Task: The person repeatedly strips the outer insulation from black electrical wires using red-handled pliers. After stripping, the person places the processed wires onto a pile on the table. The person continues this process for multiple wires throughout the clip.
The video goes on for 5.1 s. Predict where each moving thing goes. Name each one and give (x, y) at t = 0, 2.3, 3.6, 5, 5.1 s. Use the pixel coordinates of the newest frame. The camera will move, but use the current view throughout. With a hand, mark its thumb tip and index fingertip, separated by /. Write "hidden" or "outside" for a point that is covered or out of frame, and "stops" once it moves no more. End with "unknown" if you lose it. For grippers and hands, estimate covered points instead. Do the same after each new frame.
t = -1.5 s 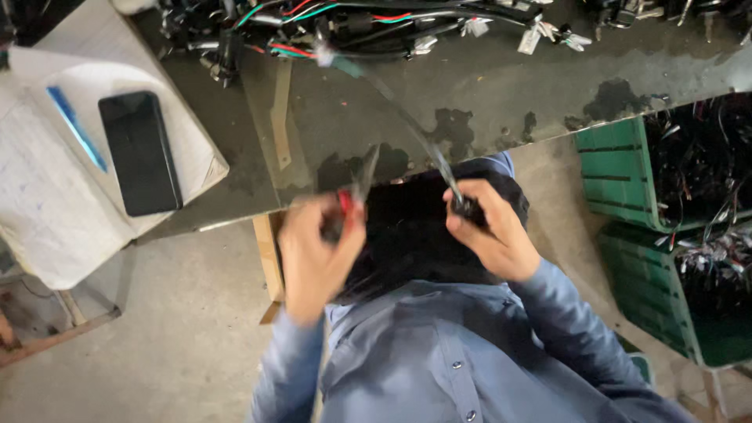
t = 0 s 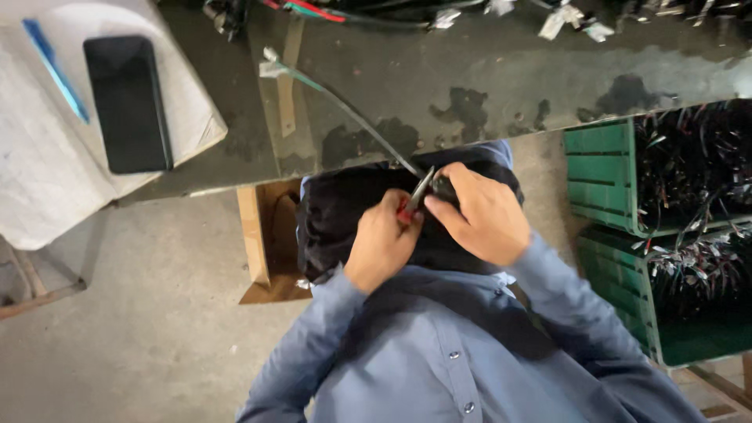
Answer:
red-handled pliers: (412, 204) (390, 62) stops
black wire harness with switch: hidden hidden (461, 197) (367, 141) (361, 164)
right hand: (432, 203)/(442, 181) (418, 227)/(416, 211) (495, 152)/(476, 169) (418, 223)/(414, 184) (417, 221)/(415, 179)

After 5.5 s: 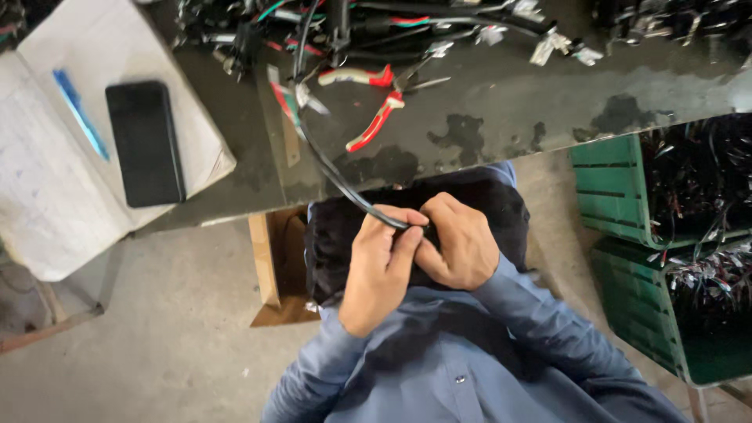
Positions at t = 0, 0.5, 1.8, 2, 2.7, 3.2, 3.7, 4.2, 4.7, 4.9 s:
red-handled pliers: (383, 94) (383, 94) (403, 229) (408, 231) (408, 240) (374, 179) (343, 95) stops
black wire harness with switch: (337, 179) (363, 218) (357, 160) (357, 162) (342, 234) hidden hidden hidden hidden hidden
black wire harness with switch: hidden hidden hidden hidden hidden hidden hidden (461, 207) (403, 163) (282, 197)
left hand: (416, 226)/(419, 212) (438, 257)/(431, 234) (403, 242)/(391, 233) (411, 248)/(397, 240) (414, 236)/(408, 213) (396, 193)/(370, 170) unknown
right hand: (418, 240)/(425, 220) (445, 258)/(431, 247) (421, 225)/(417, 201) (429, 222)/(426, 196) (443, 271)/(446, 245) (600, 115)/(637, 82) (436, 211)/(451, 168) (521, 156)/(481, 183) (434, 234)/(419, 212) (405, 248)/(403, 241)

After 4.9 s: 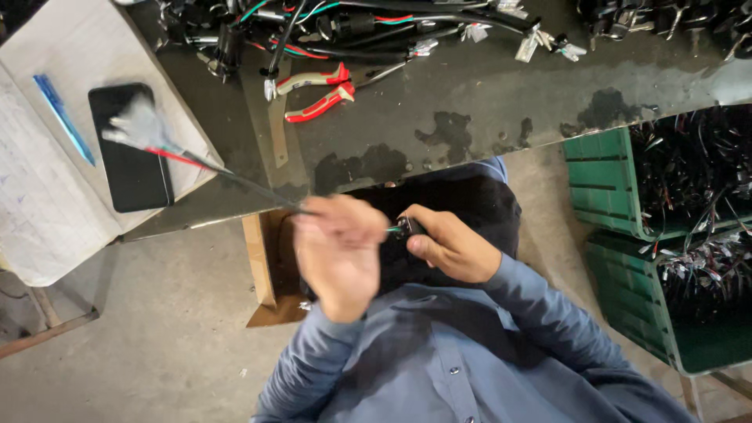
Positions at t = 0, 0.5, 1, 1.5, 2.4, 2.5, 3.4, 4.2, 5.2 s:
red-handled pliers: (335, 90) (335, 90) (335, 90) (335, 90) (411, 215) (416, 215) (398, 227) (399, 225) (382, 96)
black wire harness with switch: (276, 197) (318, 168) (346, 157) (327, 179) (354, 152) (356, 152) (343, 141) (342, 204) hidden
left hand: (312, 221)/(348, 233) (399, 223)/(387, 196) (403, 223)/(387, 187) (407, 234)/(413, 220) (417, 237)/(411, 213) (425, 224)/(419, 207) (407, 238)/(390, 237) (409, 229)/(397, 211) unknown
right hand: (401, 247)/(399, 239) (408, 237)/(406, 209) (408, 232)/(407, 202) (416, 230)/(414, 227) (439, 229)/(428, 193) (434, 229)/(420, 192) (420, 210)/(419, 184) (430, 248)/(434, 225) (437, 172)/(457, 132)

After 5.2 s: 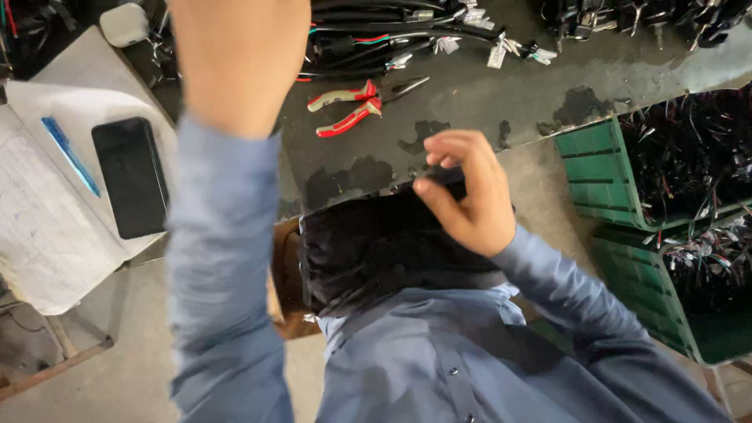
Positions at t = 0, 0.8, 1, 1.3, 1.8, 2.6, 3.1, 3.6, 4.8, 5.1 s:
red-handled pliers: (364, 103) (364, 103) (364, 103) (364, 103) (364, 103) (364, 103) (364, 103) (364, 103) (390, 224) (397, 221)
black wire harness with switch: hidden (424, 205) (428, 199) (428, 192) (296, 194) (336, 188) (314, 204) (397, 159) (350, 153) (350, 150)
right hand: (416, 175)/(430, 136) (417, 226)/(402, 203) (432, 197)/(421, 202) (451, 185)/(430, 171) (395, 252)/(394, 234) (394, 257)/(387, 226) (395, 245)/(399, 227) (428, 227)/(418, 208) (413, 215)/(408, 192) (419, 207)/(415, 182)

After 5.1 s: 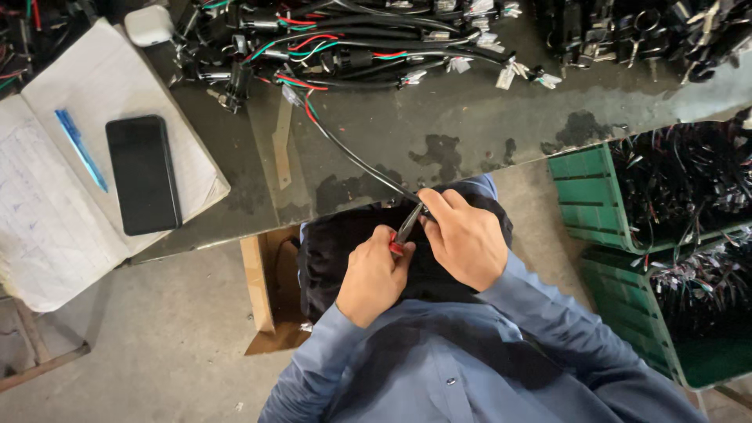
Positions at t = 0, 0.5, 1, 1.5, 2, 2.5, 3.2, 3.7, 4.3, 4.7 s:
red-handled pliers: (402, 233) (405, 238) (394, 235) (400, 239) (402, 246) (396, 238) (337, 116) stops
black wire harness with switch: (358, 162) (356, 188) (353, 185) (355, 180) (340, 249) (353, 181) hidden hidden hidden hidden
black wire harness with switch: hidden hidden hidden hidden hidden hidden hidden (430, 225) (412, 218) (305, 193)
left hand: (409, 248)/(392, 247) (418, 246)/(409, 224) (406, 248)/(395, 231) (409, 252)/(393, 245) (411, 244)/(406, 223) (407, 246)/(392, 235) (299, 30)/(299, 12) (399, 247)/(404, 245) (401, 243)/(407, 259) (332, 225)/(351, 224)
right hand: (426, 219)/(423, 195) (423, 246)/(428, 225) (417, 237)/(421, 214) (420, 234)/(429, 216) (432, 285)/(432, 261) (418, 235)/(430, 220) (405, 244)/(415, 224) (459, 194)/(423, 188) (438, 222)/(432, 198) (389, 267)/(392, 253)

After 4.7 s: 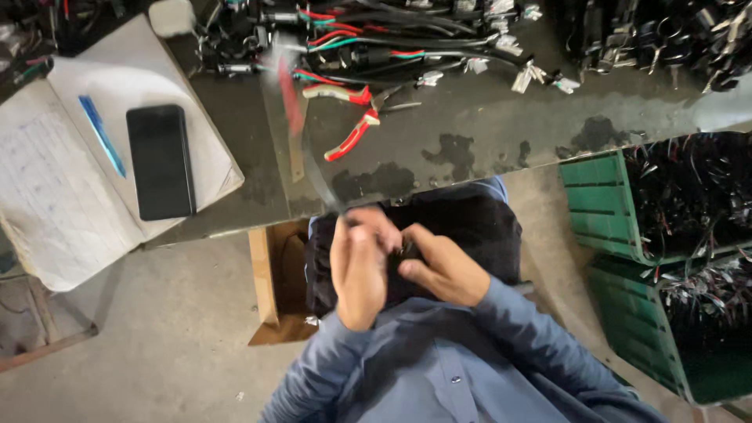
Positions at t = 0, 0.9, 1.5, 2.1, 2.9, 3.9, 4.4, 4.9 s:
red-handled pliers: (362, 113) (362, 113) (362, 113) (362, 113) (369, 172) (403, 240) (407, 235) (407, 244)
black wire harness with switch: (324, 190) (314, 194) (319, 239) (324, 217) (414, 120) (368, 167) (366, 168) (344, 232)
left hand: (350, 223)/(368, 223) (415, 246)/(399, 225) (422, 254)/(415, 235) (415, 251)/(417, 232) (376, 188)/(361, 171) (406, 251)/(394, 240) (416, 248)/(402, 234) (417, 236)/(408, 219)
right hand: (402, 268)/(406, 253) (410, 265)/(407, 232) (416, 256)/(415, 233) (415, 252)/(422, 229) (447, 218)/(445, 199) (425, 234)/(421, 209) (428, 232)/(432, 206) (439, 278)/(434, 254)

